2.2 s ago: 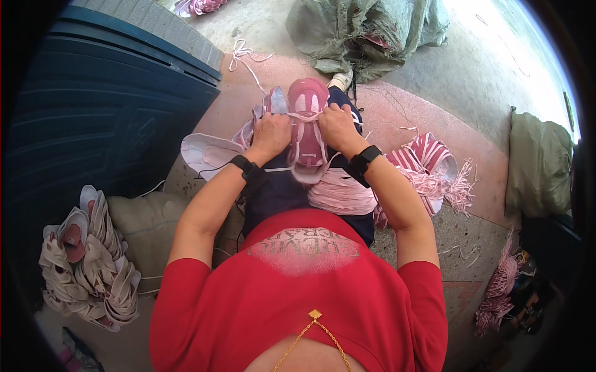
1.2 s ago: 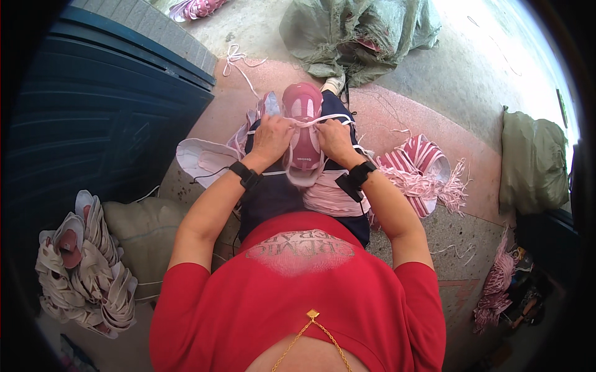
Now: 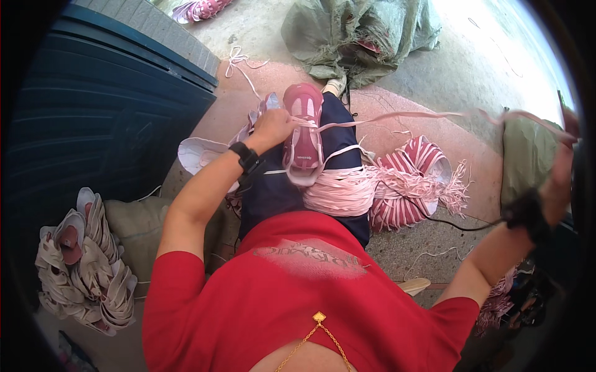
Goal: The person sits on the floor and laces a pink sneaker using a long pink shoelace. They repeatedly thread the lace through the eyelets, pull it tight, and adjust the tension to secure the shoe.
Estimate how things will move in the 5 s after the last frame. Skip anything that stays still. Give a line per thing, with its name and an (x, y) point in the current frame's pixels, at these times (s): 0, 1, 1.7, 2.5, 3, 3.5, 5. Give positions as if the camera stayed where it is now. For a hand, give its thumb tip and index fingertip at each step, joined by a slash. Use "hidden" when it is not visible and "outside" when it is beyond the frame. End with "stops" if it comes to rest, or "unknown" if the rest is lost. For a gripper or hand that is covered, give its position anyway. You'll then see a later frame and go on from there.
long pink shoelace: (349, 123) (352, 116) (309, 124) (304, 125) (303, 125) (304, 125) (353, 118)
left hand: (299, 126)/(290, 125) (303, 120)/(303, 118) (122, 57)/(117, 71) (288, 125)/(286, 130) (285, 133)/(282, 133) (296, 134)/(287, 134) (302, 127)/(300, 121)

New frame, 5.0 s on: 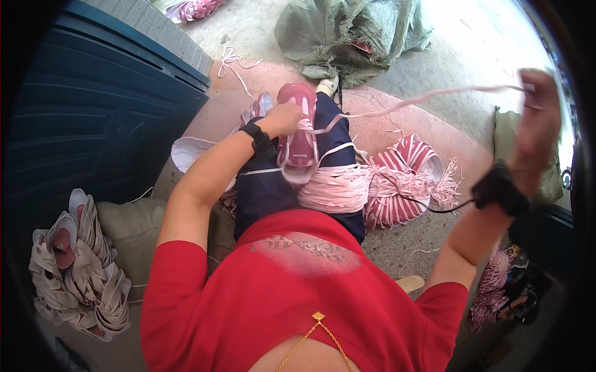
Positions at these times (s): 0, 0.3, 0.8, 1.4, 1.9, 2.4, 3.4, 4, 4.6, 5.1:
long pink shoelace: (349, 116) (304, 124) (305, 120) (298, 127) (298, 127) (297, 127) (299, 126) (303, 128) stops
left hand: (296, 126)/(294, 120) (294, 124)/(293, 123) (276, 114)/(279, 111) (130, 53)/(127, 63) (259, 116)/(261, 121) (276, 135)/(274, 136) (287, 136)/(277, 130) (287, 139)/(288, 136) (300, 133)/(299, 128) (285, 143)/(286, 140)
right hand: (533, 80)/(523, 71) (300, 144)/(302, 142) (412, 68)/(422, 88) (544, 112)/(543, 116) (322, 138)/(323, 137) (314, 136)/(315, 133) (310, 138)/(319, 138) (316, 138)/(318, 137) (311, 141)/(310, 139) (345, 91)/(348, 92)

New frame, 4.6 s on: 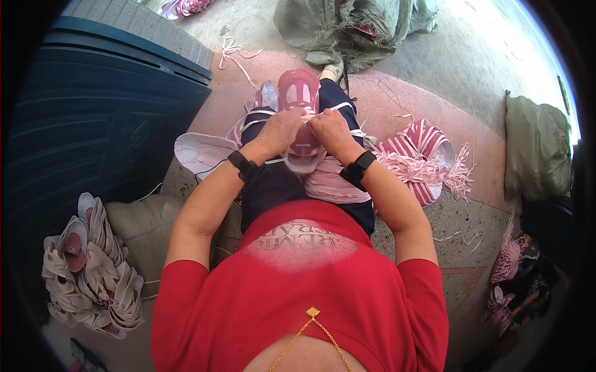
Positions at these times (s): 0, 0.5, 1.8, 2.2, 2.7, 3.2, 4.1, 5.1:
long pink shoelace: (306, 116) (308, 117) (308, 117) (304, 115) (301, 116) (298, 116) (285, 119) (297, 116)
left hand: (303, 122)/(302, 117) (288, 133)/(289, 129) (299, 132)/(301, 118) (300, 145)/(302, 136) (300, 145)/(301, 138) (287, 125)/(292, 114) (165, 120)/(164, 118) (282, 115)/(285, 105)
right hand: (316, 129)/(315, 127) (347, 76)/(350, 77) (320, 132)/(321, 124) (321, 118)/(324, 122) (313, 128)/(310, 129) (308, 124)/(306, 119) (320, 111)/(320, 110) (306, 143)/(303, 137)

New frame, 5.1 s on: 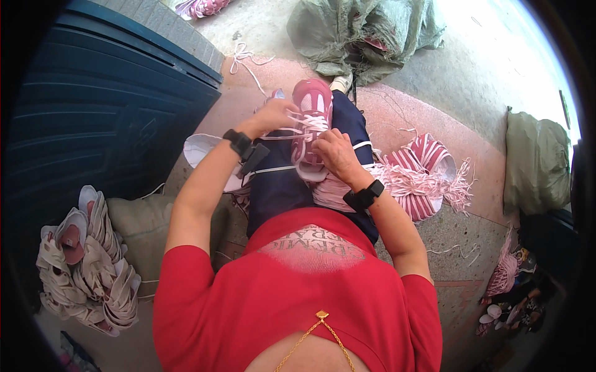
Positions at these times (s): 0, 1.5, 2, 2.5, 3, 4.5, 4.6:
left hand: (295, 123)/(298, 113) (127, 67)/(132, 66) (307, 129)/(301, 126) (308, 136)/(307, 134) (300, 124)/(299, 127) (296, 138)/(294, 138) (296, 137)/(294, 137)
right hand: (318, 152)/(315, 146) (458, 147)/(456, 140) (341, 132)/(342, 133) (344, 132)/(346, 130) (346, 126)/(348, 124) (341, 142)/(341, 142) (339, 140)/(338, 139)

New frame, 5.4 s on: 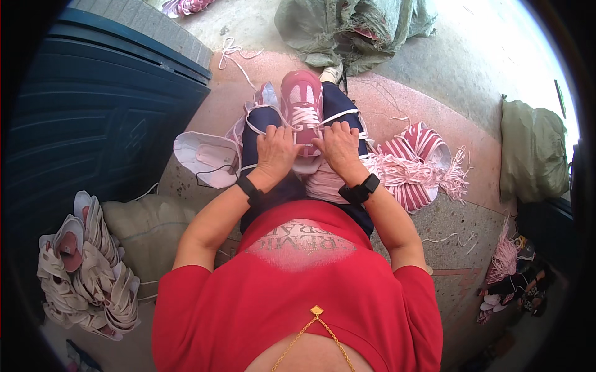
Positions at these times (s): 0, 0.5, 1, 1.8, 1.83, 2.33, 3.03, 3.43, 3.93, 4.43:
long pink shoelace: (304, 117) (323, 123) (320, 111) (307, 120) stops
left hand: (296, 140)/(290, 134) (318, 124)/(315, 119) (326, 109)/(321, 108) (296, 127)/(294, 123) (295, 126)/(293, 123) (288, 117)/(288, 117) (159, 77)/(161, 77) (286, 137)/(286, 137) (283, 135)/(281, 138) (297, 144)/(287, 139)
right hand: (320, 138)/(327, 134) (325, 134)/(326, 129) (322, 135)/(318, 130) (305, 142)/(306, 137) (302, 143)/(305, 137) (467, 60)/(467, 88) (401, 101)/(394, 97) (334, 134)/(334, 136) (322, 134)/(324, 131) (320, 139)/(328, 137)

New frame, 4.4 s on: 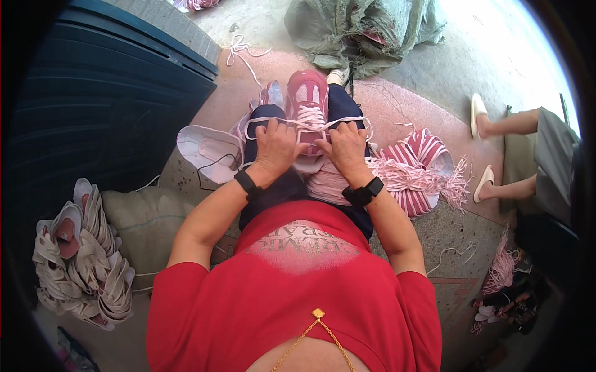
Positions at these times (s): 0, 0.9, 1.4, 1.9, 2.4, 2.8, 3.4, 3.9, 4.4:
long pink shoelace: (310, 119) (318, 117) (318, 124) (309, 120) (310, 120) (354, 114) (330, 104) (354, 100) (313, 122)
left hand: (300, 143)/(291, 137) (313, 114)/(309, 111) (299, 111)/(300, 105) (282, 119)/(283, 116) (285, 122)/(282, 122) (326, 134)/(320, 126) (329, 123)/(331, 121) (341, 129)/(345, 130) (206, 57)/(213, 58)
right hand: (324, 139)/(332, 138) (327, 138)/(324, 131) (405, 87)/(397, 85) (305, 138)/(306, 137) (366, 114)/(368, 126) (440, 96)/(442, 120) (387, 83)/(394, 106) (444, 56)/(442, 76) (366, 129)/(362, 129)

